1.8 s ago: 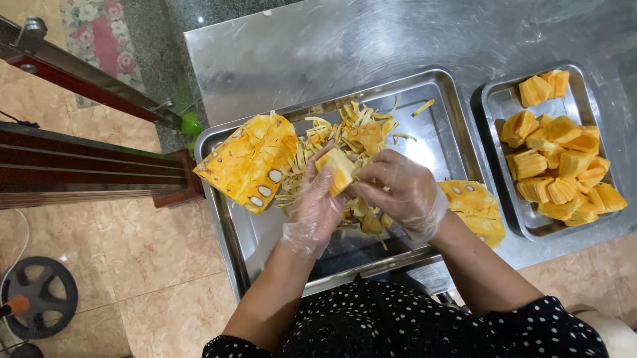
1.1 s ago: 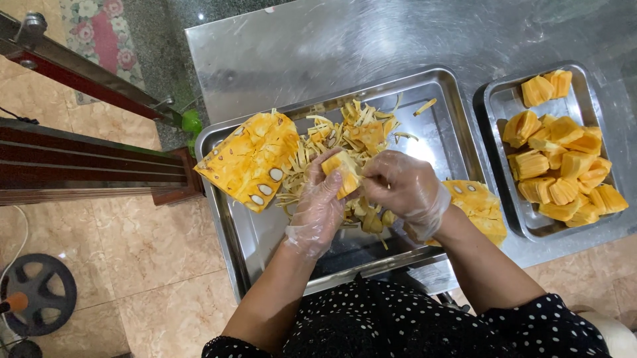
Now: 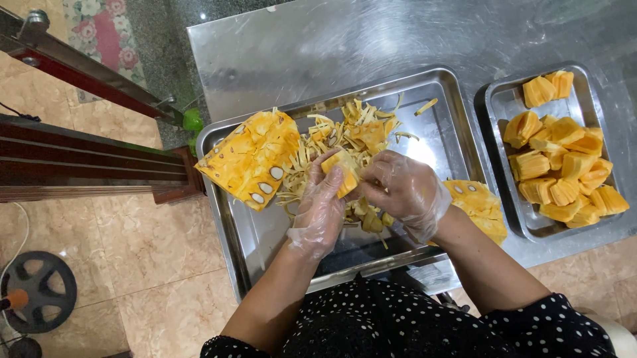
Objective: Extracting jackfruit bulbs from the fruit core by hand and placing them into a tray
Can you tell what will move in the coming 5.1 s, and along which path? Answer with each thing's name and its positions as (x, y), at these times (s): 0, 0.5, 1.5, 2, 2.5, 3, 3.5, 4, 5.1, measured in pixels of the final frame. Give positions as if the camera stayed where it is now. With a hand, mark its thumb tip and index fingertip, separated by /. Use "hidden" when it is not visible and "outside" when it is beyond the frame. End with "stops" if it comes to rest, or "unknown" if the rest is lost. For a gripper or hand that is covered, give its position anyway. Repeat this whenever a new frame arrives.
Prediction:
large yellow jackfruit bulb: (341, 174) (344, 185) (339, 172) (340, 178) (342, 177) (344, 184) (348, 191) (333, 173) (318, 174)
left hand: (340, 165)/(337, 149) (338, 173)/(354, 156) (333, 160)/(333, 150) (335, 162)/(342, 152) (329, 157)/(342, 157) (331, 161)/(345, 168) (344, 171)/(359, 179) (324, 170)/(336, 134) (302, 169)/(315, 134)
right hand: (359, 180)/(363, 178) (388, 152)/(400, 150) (356, 178)/(366, 172) (363, 177)/(362, 177) (355, 180)/(361, 171) (363, 180)/(366, 180) (382, 151)/(382, 148) (381, 175)/(371, 166) (359, 196)/(368, 137)

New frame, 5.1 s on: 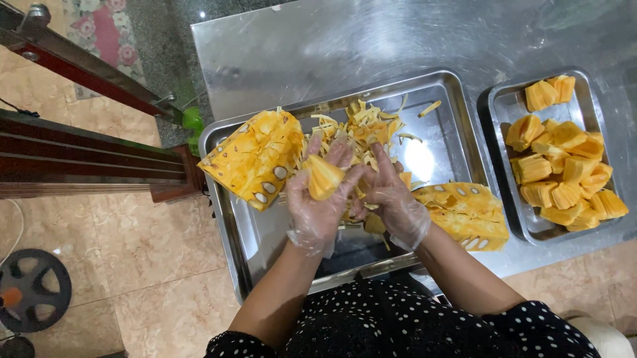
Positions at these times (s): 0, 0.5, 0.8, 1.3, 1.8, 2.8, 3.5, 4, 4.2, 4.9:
large yellow jackfruit bulb: (322, 177) (324, 168) (324, 169) (342, 168) (418, 145) (569, 107) (581, 111) stops
small jackfruit bulb sliver: (405, 181) (405, 181) (405, 181) (405, 181) (405, 181) (405, 181) (401, 189) (385, 201) (368, 194) (366, 186)
left hand: (306, 171)/(318, 136) (313, 162)/(313, 137) (313, 161)/(308, 142) (331, 161)/(319, 130) (301, 156)/(302, 127) (302, 159)/(309, 140) (329, 180)/(329, 162) (381, 205)/(379, 185) (370, 196)/(363, 183) (346, 189)/(355, 171)
right hand: (361, 199)/(371, 139) (381, 207)/(382, 157) (405, 193)/(405, 149) (343, 191)/(360, 145) (427, 169)/(416, 140) (551, 110)/(600, 120) (383, 186)/(399, 172) (397, 195)/(387, 146) (392, 188)/(390, 125) (377, 185)/(378, 176)

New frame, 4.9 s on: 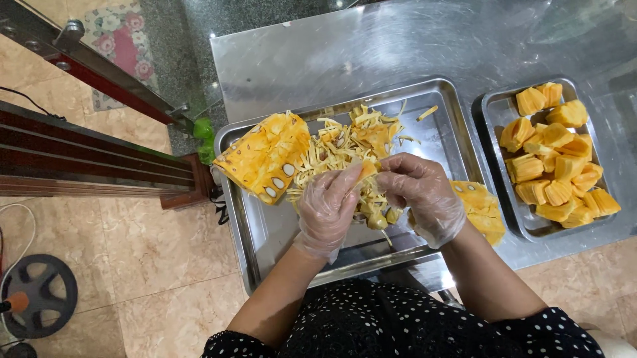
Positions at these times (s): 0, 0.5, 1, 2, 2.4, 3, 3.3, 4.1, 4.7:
small jackfruit bulb sliver: (367, 171) (369, 172) (375, 173) (371, 175) (368, 174) (363, 174) (365, 171) (344, 167) (346, 161)
left hand: (350, 182)/(358, 164) (345, 178)/(361, 162) (357, 173)/(370, 161) (353, 189)/(365, 168) (369, 191)/(361, 168) (362, 187)/(359, 170) (362, 183)/(362, 167) (338, 160)/(349, 155) (339, 155)/(349, 149)
right hand: (378, 179)/(379, 171) (381, 182)/(383, 173) (387, 185)/(387, 173) (375, 177)/(379, 165) (368, 182)/(376, 169) (363, 190)/(373, 175) (363, 186)/(371, 174) (381, 175)/(385, 163) (376, 182)/(376, 172)

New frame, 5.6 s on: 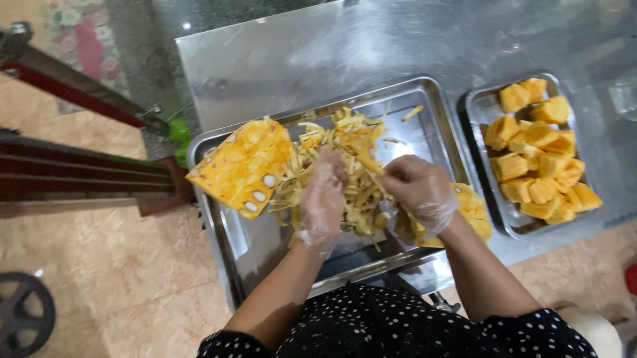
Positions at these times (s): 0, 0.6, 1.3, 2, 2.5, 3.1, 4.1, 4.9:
small jackfruit bulb sliver: (369, 162) (566, 132) (548, 150) stops
jackfruit bulb with pale fibers and seed: (359, 138) (359, 138) (359, 138) (359, 138) (359, 138) (374, 143) (349, 187) (356, 206)
left hand: (330, 168)/(328, 150) (321, 171)/(323, 151) (320, 171)/(325, 150) (321, 171)/(328, 150) (319, 171)/(322, 156) (351, 174)/(332, 147) (362, 218)/(344, 160) (364, 223)/(360, 170)
right hand: (377, 182)/(380, 174) (560, 117)/(576, 122) (544, 164)/(581, 100) (597, 133)/(635, 80) (353, 159)/(369, 128) (378, 161)/(378, 133) (358, 191)/(355, 182) (364, 201)/(363, 188)

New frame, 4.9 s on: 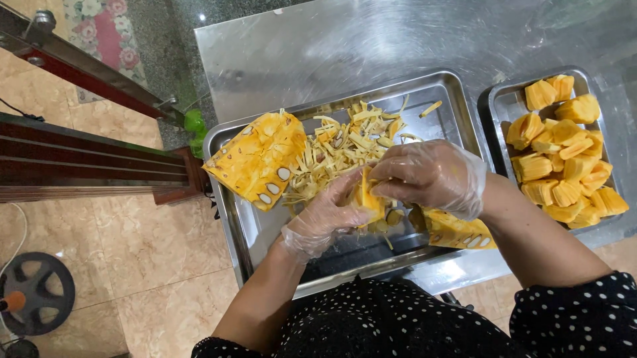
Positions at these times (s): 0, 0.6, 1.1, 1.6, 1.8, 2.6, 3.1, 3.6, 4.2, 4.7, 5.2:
jackfruit bulb with pale fibers and seed: (366, 198) (369, 202) (366, 199) (345, 187) (346, 187) (354, 196) (358, 196) (351, 186) (336, 173) (344, 186) (345, 191)
left hand: (374, 215)/(372, 163) (372, 219)/(373, 176) (381, 216)/(374, 166) (335, 207)/(352, 164) (342, 207)/(353, 160) (356, 221)/(352, 158) (373, 224)/(365, 163) (368, 202)/(348, 155) (354, 194)/(324, 148) (353, 187)/(338, 154) (362, 179)/(360, 166)
right hand: (375, 193)/(374, 181) (376, 197)/(378, 181) (373, 189)/(375, 184) (384, 162)/(383, 157) (366, 178)/(368, 176) (363, 190)/(366, 179) (363, 191)/(366, 182) (385, 182)/(386, 176) (375, 180)/(378, 177) (358, 173)/(363, 176) (361, 183)/(366, 179)

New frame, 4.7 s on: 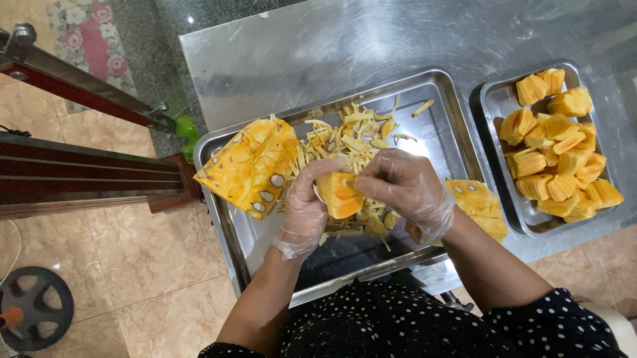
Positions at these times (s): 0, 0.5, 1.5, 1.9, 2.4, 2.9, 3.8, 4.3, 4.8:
jackfruit bulb with pale fibers and seed: (340, 194) (342, 199) (316, 166) (332, 166) (334, 167) (329, 176) (338, 186) (338, 181) (343, 182)
left hand: (350, 194)/(333, 161) (358, 187)/(356, 175) (319, 182)/(309, 143) (326, 180)/(309, 146) (327, 184)/(316, 158) (304, 160)/(325, 158) (347, 190)/(335, 171) (330, 177)/(324, 173) (347, 185)/(333, 172)
right hand: (355, 181)/(360, 183) (357, 190)/(362, 186) (372, 176)/(367, 176) (348, 174)/(358, 168) (367, 167)/(359, 172) (369, 177)/(371, 174) (348, 178)/(355, 180) (361, 172)/(358, 149) (347, 176)/(351, 158)

